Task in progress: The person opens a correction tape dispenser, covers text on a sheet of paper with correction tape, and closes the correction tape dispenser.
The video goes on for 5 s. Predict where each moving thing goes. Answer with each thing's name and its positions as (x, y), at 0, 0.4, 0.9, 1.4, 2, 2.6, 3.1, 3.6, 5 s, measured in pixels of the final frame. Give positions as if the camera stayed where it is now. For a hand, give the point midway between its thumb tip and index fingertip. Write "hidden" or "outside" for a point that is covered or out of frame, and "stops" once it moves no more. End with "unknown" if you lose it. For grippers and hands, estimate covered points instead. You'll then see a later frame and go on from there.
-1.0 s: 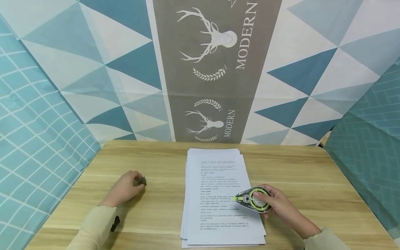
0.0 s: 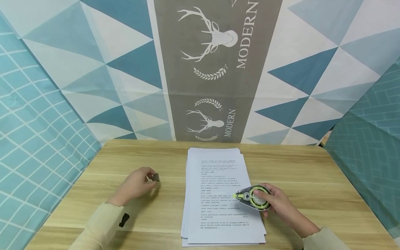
green and black correction tape dispenser: (254, 197) (252, 196) (250, 195) (248, 194) (246, 190) (244, 190) (242, 189) (240, 189) (238, 189)
small dark gray dispenser cap: (156, 177) (163, 178) (172, 178) (179, 181) (182, 183) (186, 185) (188, 187) (191, 188) (199, 190)
left hand: (151, 181) (158, 181) (168, 183) (175, 185) (179, 188) (181, 189) (183, 192) (186, 193) (195, 194)
right hand: (250, 193) (250, 192) (247, 190) (245, 189) (243, 184) (241, 184) (239, 185) (237, 184) (233, 184)

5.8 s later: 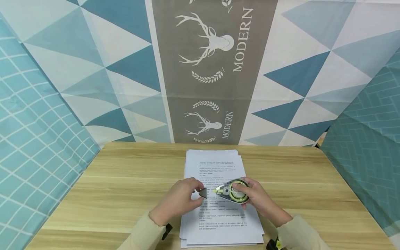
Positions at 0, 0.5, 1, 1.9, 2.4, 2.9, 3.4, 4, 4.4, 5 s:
green and black correction tape dispenser: (233, 191) (231, 191) (229, 192) (227, 193) (229, 194) (230, 197) (237, 194) (241, 191) (245, 191) (264, 180)
small dark gray dispenser cap: (203, 193) (206, 193) (209, 194) (209, 194) (209, 194) (211, 195) (218, 190) (222, 184) (227, 182) (248, 168)
left hand: (199, 197) (203, 197) (206, 198) (207, 198) (208, 198) (204, 198) (197, 204) (195, 208) stops
right hand: (229, 186) (227, 186) (226, 187) (225, 188) (225, 188) (227, 190) (234, 187) (239, 185) (244, 185) (266, 175)

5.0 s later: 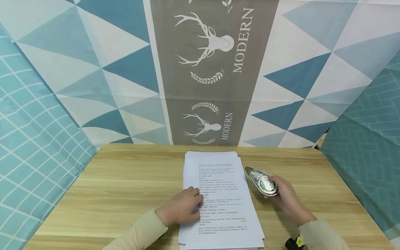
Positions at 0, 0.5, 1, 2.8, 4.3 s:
green and black correction tape dispenser: (264, 183) (273, 178) (278, 179) stops
small dark gray dispenser cap: (248, 170) (262, 166) (268, 167) (271, 167) (272, 168)
right hand: (266, 177) (277, 176) (284, 176) (286, 181) (287, 182)

